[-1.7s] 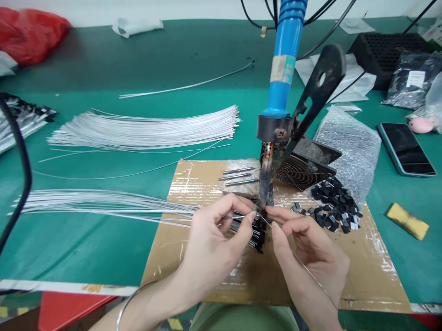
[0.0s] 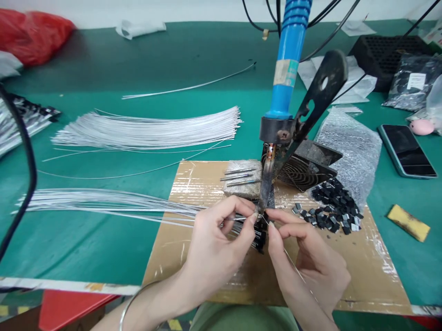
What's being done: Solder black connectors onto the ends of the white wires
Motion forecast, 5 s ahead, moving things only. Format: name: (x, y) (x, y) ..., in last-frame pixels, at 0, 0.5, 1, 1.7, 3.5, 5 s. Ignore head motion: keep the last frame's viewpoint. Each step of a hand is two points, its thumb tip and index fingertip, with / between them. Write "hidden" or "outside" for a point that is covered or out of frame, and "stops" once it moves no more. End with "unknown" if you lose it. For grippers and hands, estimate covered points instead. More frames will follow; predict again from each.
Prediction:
thin silver solder wire: (298, 273) (298, 272) (298, 272) (368, 240) (315, 290) (310, 275)
white wire: (131, 176) (131, 176) (131, 176) (131, 176) (113, 209) (166, 225)
white wire: (143, 153) (143, 153) (143, 153) (143, 153) (125, 202) hidden
left hand: (254, 213)/(257, 226) (254, 213)/(259, 226) (253, 214)/(257, 227) (241, 221)/(251, 224) (214, 240)/(206, 262) (261, 241)/(252, 253)
right hand: (272, 233)/(272, 240) (271, 230)/(272, 238) (271, 232)/(271, 239) (389, 230)/(360, 226) (314, 255)/(299, 261) (290, 239)/(267, 246)

